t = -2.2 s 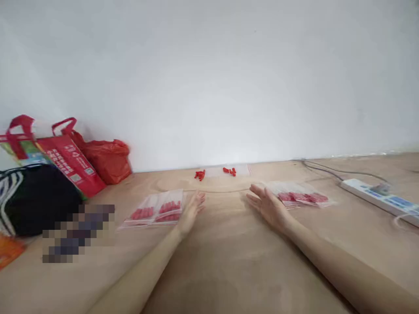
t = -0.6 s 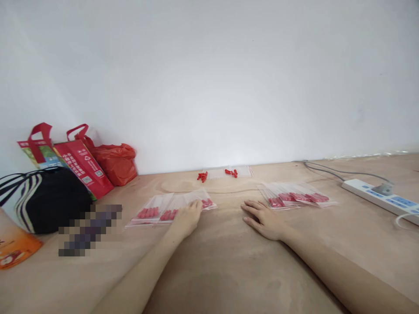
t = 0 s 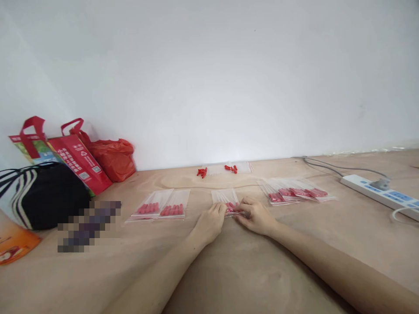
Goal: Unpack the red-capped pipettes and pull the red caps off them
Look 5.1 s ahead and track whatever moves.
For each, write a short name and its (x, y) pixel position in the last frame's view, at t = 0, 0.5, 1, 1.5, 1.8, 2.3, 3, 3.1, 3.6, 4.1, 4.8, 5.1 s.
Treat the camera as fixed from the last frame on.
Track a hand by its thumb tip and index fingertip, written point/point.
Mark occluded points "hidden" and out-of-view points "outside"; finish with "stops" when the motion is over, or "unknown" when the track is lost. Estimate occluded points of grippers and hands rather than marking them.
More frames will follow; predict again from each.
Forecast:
clear zip bag: (226, 201) (228, 202) (228, 200) (228, 200) (227, 199) (228, 199) (229, 200) (229, 198) (226, 200) (223, 211) stops
left hand: (220, 215)/(227, 217) (228, 216)/(219, 202) (226, 213)/(223, 200) (226, 215)/(224, 202) (226, 210)/(223, 200) (226, 211)/(224, 199) (227, 213)/(225, 199) (227, 213)/(225, 200) (225, 217)/(222, 201) (220, 209)/(220, 199) (225, 216)/(223, 209) (226, 218)/(223, 203)
right hand: (236, 216)/(234, 214) (238, 212)/(237, 217) (239, 213)/(237, 216) (230, 214)/(230, 215) (229, 211)/(232, 215) (231, 210)/(230, 213) (231, 210)/(232, 213) (231, 210)/(232, 213) (232, 208)/(231, 210) (240, 212)/(235, 216) (238, 213)/(237, 215) (238, 220)/(233, 214)

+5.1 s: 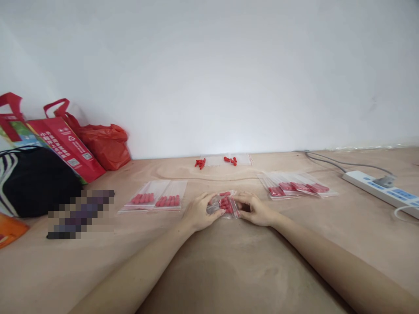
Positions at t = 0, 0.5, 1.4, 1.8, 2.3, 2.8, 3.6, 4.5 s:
clear zip bag: (221, 204) (221, 204) (221, 206) (221, 206) (221, 206) (220, 206) (210, 199) (211, 198)
pair of red-capped pipettes: hidden hidden hidden hidden (233, 207) (235, 205) (247, 200) (255, 193)
left hand: (223, 211)/(220, 195) (223, 211)/(222, 195) (224, 212)/(222, 199) (223, 212)/(222, 199) (224, 214)/(222, 200) (222, 212)/(219, 199) (214, 205)/(208, 195) (213, 204)/(208, 194)
right hand: (235, 213)/(230, 207) (232, 214)/(236, 211) (236, 216)/(238, 210) (233, 215)/(237, 210) (241, 211)/(243, 202) (240, 209)/(245, 205) (252, 205)/(250, 202) (254, 194)/(254, 194)

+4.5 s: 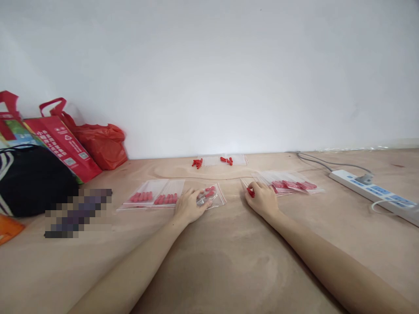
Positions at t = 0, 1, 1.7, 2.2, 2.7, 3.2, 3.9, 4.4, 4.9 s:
clear zip bag: (208, 196) (218, 208) (221, 207) (222, 206) (220, 206) (219, 207) (217, 203) (216, 206) (215, 208)
pair of red-capped pipettes: hidden (218, 203) (218, 203) (221, 205) (223, 204) (232, 202) (252, 177) (240, 191) (240, 190)
left hand: (210, 201)/(205, 192) (214, 203)/(218, 198) (217, 206)/(222, 202) (217, 207)/(221, 198) (217, 207)/(220, 198) (216, 207)/(218, 194) (214, 202)/(213, 191) (226, 213)/(229, 203) (207, 202)/(204, 200)
right hand: (248, 192)/(249, 192) (230, 205)/(227, 206) (225, 209)/(229, 204) (229, 208)/(227, 203) (224, 210)/(226, 206) (229, 209)/(229, 204) (255, 180)/(252, 173) (243, 200)/(234, 198) (242, 199)/(236, 195)

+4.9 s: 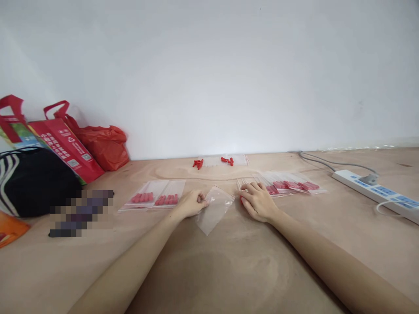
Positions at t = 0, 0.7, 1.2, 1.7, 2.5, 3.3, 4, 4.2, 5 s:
clear zip bag: (213, 210) (189, 189) stops
clear zip bag: (145, 194) (147, 194) (139, 198) (196, 227) (213, 216) stops
left hand: (208, 202)/(204, 201) (156, 201)/(156, 192) (136, 195)/(132, 199) (207, 229)/(201, 239) (231, 218)/(225, 220) (233, 215)/(224, 221) (230, 215)/(224, 220) (229, 220)/(227, 219) (225, 219)/(225, 223)
right hand: (243, 200)/(237, 196) (239, 204)/(235, 201) (238, 216)/(236, 215) (239, 218)/(234, 216) (235, 214)/(233, 217) (234, 212)/(236, 216) (235, 213)/(235, 214) (234, 214)/(237, 216) (234, 220)/(234, 221)

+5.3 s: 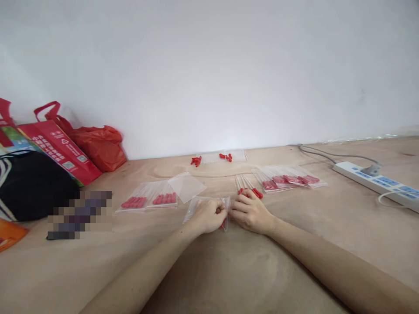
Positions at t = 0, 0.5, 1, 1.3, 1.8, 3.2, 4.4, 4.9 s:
pair of red-capped pipettes: hidden hidden hidden hidden hidden (219, 217) (229, 215) (247, 194)
left hand: (224, 210)/(222, 220) (222, 214)/(223, 222) (222, 212)/(220, 220) (224, 210)/(221, 212) (207, 225)/(212, 208) (207, 228)/(211, 214) (206, 226)/(209, 215) (205, 225)/(209, 214)
right hand: (232, 213)/(233, 216) (230, 216)/(232, 219) (230, 213)/(231, 219) (231, 218)/(233, 221) (233, 224)/(229, 226) (225, 227)/(215, 220) (228, 228)/(227, 219) (255, 192)/(253, 191)

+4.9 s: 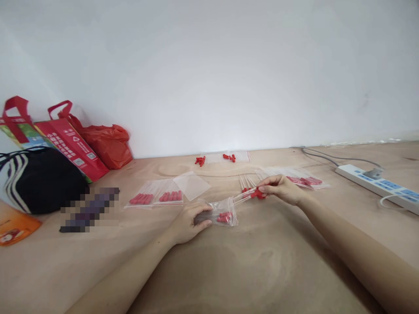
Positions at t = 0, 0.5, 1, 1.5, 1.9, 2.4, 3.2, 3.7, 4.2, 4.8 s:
pair of red-capped pipettes: (251, 192) (241, 180) (234, 188) (233, 189) (231, 190) stops
pair of red-capped pipettes: (219, 217) (219, 217) (219, 217) (219, 217) (219, 217) (230, 218) (253, 209) (246, 176) (234, 186) (238, 188)
left hand: (210, 221)/(214, 211) (219, 199)/(220, 193) (234, 185)/(231, 178) (227, 188)/(227, 179) (216, 226)/(221, 215) (215, 226)/(220, 215) (216, 227)/(219, 216) (219, 243)/(227, 223) (219, 204)/(222, 200) (234, 197)/(230, 187)
right hand: (260, 190)/(257, 190) (243, 180)/(240, 181) (240, 193)/(230, 182) (248, 194)/(245, 194) (233, 217)/(229, 217) (233, 224)/(232, 223) (258, 215)/(255, 212) (247, 178)/(247, 177) (229, 191)/(231, 192) (244, 188)/(243, 190)

